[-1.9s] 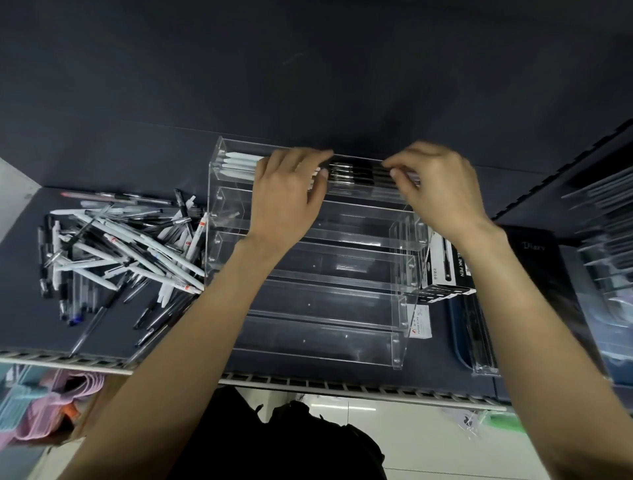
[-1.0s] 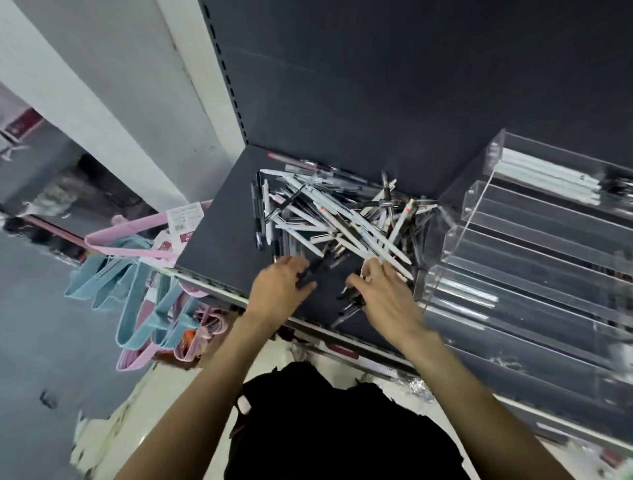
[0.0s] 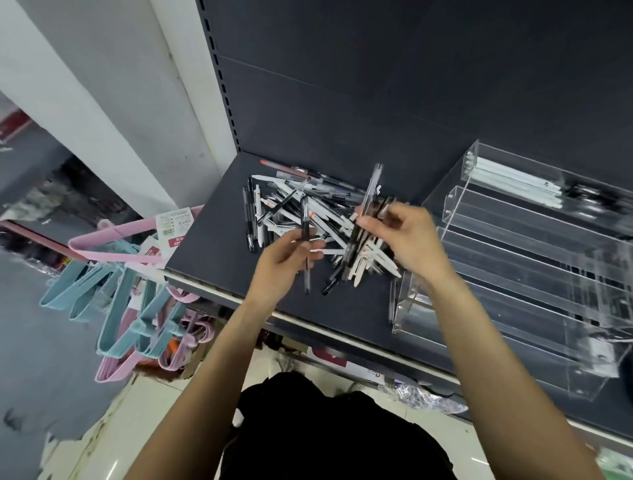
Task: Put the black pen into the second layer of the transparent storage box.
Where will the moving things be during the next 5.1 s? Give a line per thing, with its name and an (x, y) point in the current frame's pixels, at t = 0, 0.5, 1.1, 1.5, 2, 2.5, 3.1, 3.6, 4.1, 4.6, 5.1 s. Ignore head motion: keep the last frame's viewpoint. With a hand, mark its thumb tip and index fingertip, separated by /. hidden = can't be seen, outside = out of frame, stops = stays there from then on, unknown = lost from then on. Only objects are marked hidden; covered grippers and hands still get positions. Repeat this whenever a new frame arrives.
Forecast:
bunch of black pens: (354, 238) (356, 248) (335, 278) (314, 269) (319, 268) (294, 258) (326, 261) (273, 259) (257, 254) (256, 247) (421, 270)
left hand: (304, 243)/(313, 236) (347, 245)/(350, 234) (331, 270)/(345, 266) (321, 261)/(335, 262) (328, 258)/(338, 267) (297, 245)/(305, 232) (329, 247)/(336, 236) (281, 249)/(290, 240) (261, 244)/(277, 237) (266, 243)/(272, 227) (443, 282)/(453, 278)
right hand: (360, 218)/(363, 220) (350, 230)/(362, 232) (302, 255)/(322, 250) (283, 243)/(300, 245) (285, 203)/(287, 209) (330, 241)/(329, 235) (364, 290)/(370, 277) (385, 227)/(378, 213) (247, 211)/(245, 198) (295, 274)/(297, 268) (467, 301)/(462, 304)

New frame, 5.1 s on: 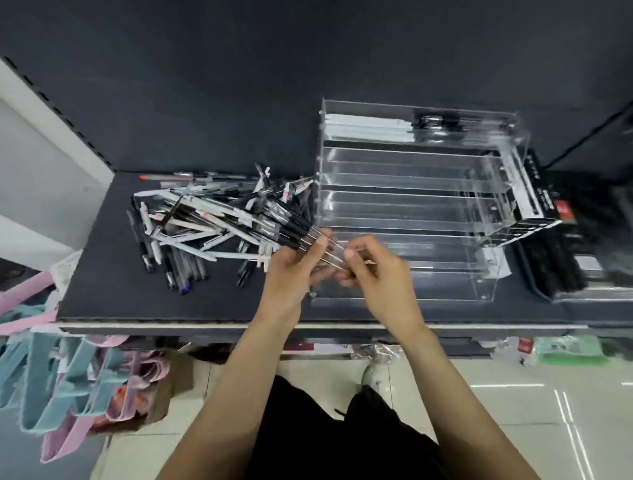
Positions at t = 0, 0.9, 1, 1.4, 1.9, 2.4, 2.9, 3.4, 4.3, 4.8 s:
bunch of black pens: (302, 236) (415, 185) (415, 185) (408, 189) (404, 209) (406, 218) (415, 205) (422, 200) (392, 207) (393, 204)
clear pen with black grip: hidden (467, 116) (459, 119) (451, 119) (469, 121) stops
clear pen with black grip: hidden hidden hidden hidden (470, 166) (453, 178) (467, 170) stops
left hand: (322, 240)/(331, 233) (467, 175)/(462, 167) (467, 173)/(457, 166) (457, 175)/(446, 170) (452, 195)/(456, 194) (457, 210)/(435, 200) (461, 197)/(463, 191) (469, 185)/(464, 174) (442, 194)/(419, 184) (441, 196)/(413, 184)
right hand: (348, 250)/(345, 254) (507, 111)/(497, 107) (496, 115)/(487, 113) (489, 114)/(477, 108) (490, 181)/(486, 172) (477, 174)/(471, 176) (470, 213)/(465, 203) (484, 203)/(480, 191) (452, 168)/(434, 157) (460, 159)/(444, 155)

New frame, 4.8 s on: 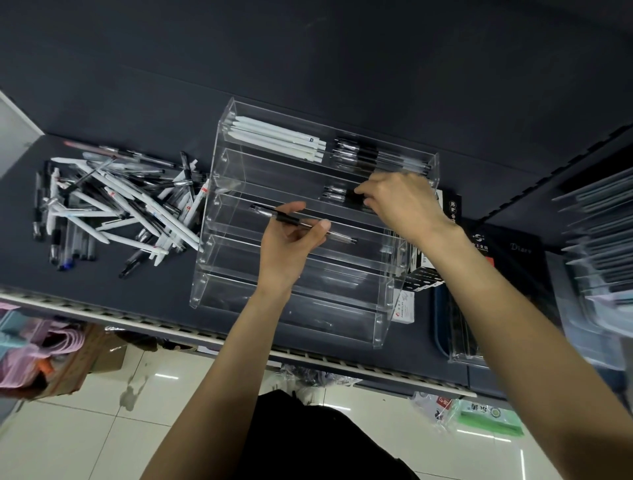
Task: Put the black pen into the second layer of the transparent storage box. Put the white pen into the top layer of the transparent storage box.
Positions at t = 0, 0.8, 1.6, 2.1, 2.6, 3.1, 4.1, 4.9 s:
bunch of black pens: (302, 224) (362, 202) (366, 198) stops
bunch of black and white pens: (65, 234) (65, 234) (65, 234) (65, 234) (43, 212) (39, 210) (47, 220) (26, 205)
left hand: (326, 225)/(307, 206) (324, 198)/(320, 188) (163, 277)/(175, 257) (41, 223)/(18, 203) (54, 230)/(35, 206) (38, 214)/(33, 222) (38, 222)/(25, 211) (27, 201)/(10, 219)
right hand: (366, 191)/(355, 183) (380, 207)/(378, 205) (279, 265)/(267, 261) (78, 239)/(90, 228) (73, 243)/(101, 223) (87, 236)/(98, 217) (62, 232)/(75, 237) (46, 224)/(48, 233)

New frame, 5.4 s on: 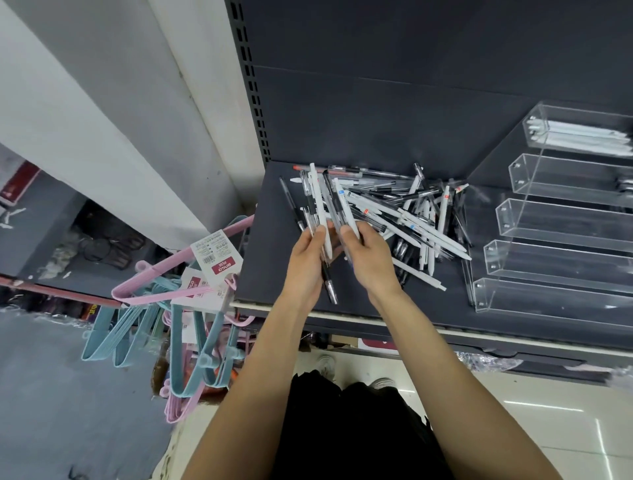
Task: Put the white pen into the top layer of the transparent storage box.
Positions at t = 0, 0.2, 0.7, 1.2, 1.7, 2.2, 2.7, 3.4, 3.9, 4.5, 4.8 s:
bunch of black and white pens: (329, 223) (334, 223) (344, 239) (363, 261) (355, 277) (362, 293) (339, 302) (333, 306) (330, 302) (355, 310) (344, 308)
white pen: hidden hidden (358, 237) (402, 204) (357, 252) (377, 288) (349, 287) (343, 287) (337, 285) (360, 292) (345, 290)
white pen: hidden hidden (325, 210) (346, 242) (325, 265) (339, 268) (348, 237) (332, 291) (333, 295) (357, 302) (344, 299)
left hand: (323, 229)/(338, 223) (341, 230)/(350, 219) (352, 228)/(367, 223) (372, 255)/(383, 246) (358, 267)/(364, 254) (370, 289)/(373, 277) (346, 294)/(345, 277) (338, 291)/(332, 272) (340, 294)/(336, 277) (358, 302)/(350, 284) (345, 300)/(332, 278)
right hand: (346, 225)/(335, 230) (349, 229)/(349, 225) (374, 235)/(384, 228) (406, 177)/(407, 175) (390, 271)/(388, 266) (325, 255)/(323, 250) (376, 246)/(387, 242) (366, 308)/(368, 302) (367, 294)/(360, 291) (279, 236)/(281, 229) (368, 200)/(374, 204)

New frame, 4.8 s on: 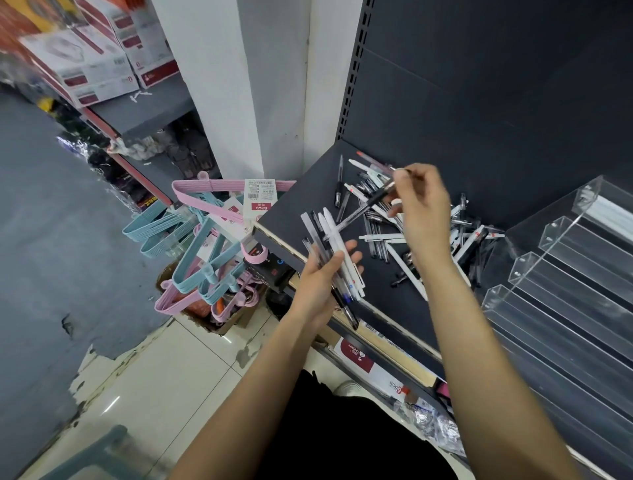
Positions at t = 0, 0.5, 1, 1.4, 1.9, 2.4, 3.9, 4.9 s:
bunch of black and white pens: (336, 262) (346, 271) (346, 270) (335, 264) (306, 230) (353, 261) (382, 263) (609, 336)
white pen: (344, 247) (362, 273) (364, 272) (348, 253) (317, 225) (368, 252) (398, 262) outside
white pen: (339, 254) hidden hidden hidden hidden (360, 258) hidden outside
left hand: (340, 253)/(339, 235) (355, 261)/(361, 243) (357, 261)/(366, 243) (349, 253)/(352, 234) (318, 231)/(311, 209) (366, 260)/(373, 244) (399, 270)/(407, 251) outside/(632, 307)
right hand: (397, 170)/(399, 173) (339, 217)/(348, 216) (334, 222)/(339, 220) (352, 217)/(359, 209) (394, 288)/(395, 277) (372, 213)/(376, 198) (412, 254)/(424, 248) outside

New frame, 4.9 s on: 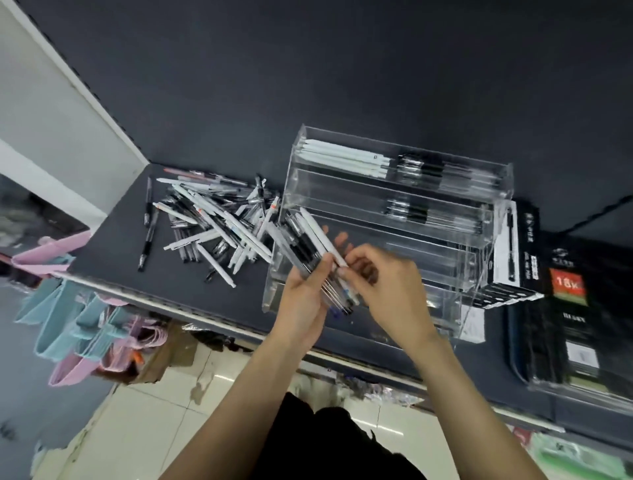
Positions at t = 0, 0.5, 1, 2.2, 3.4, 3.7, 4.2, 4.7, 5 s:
bunch of black and white pens: (312, 262) (276, 231) (281, 214) (290, 211) (280, 214) (303, 212) (357, 226) (350, 221) (349, 225)
white pen: (324, 240) (354, 141) (338, 145) (344, 149) stops
white pen: (318, 247) (287, 224) (298, 211) (309, 206) (335, 142) (348, 143) stops
clear pen with black grip: hidden hidden hidden hidden (284, 205) (309, 195) (456, 166) (439, 160) (432, 155)
left hand: (332, 254)/(333, 229) (287, 219)/(295, 203) (291, 201)/(299, 187) (301, 198)/(311, 184) (293, 199)/(302, 180) (323, 195)/(335, 170) (374, 213)/(393, 202) (362, 204)/(385, 202) (361, 205)/(382, 203)
right hand: (335, 271)/(343, 264) (371, 147)/(372, 141) (356, 145)/(363, 141) (323, 178)/(326, 174) (352, 140)/(349, 136) (326, 221)/(327, 210) (477, 190)/(477, 182) (474, 168)/(469, 163) (462, 158)/(437, 146)

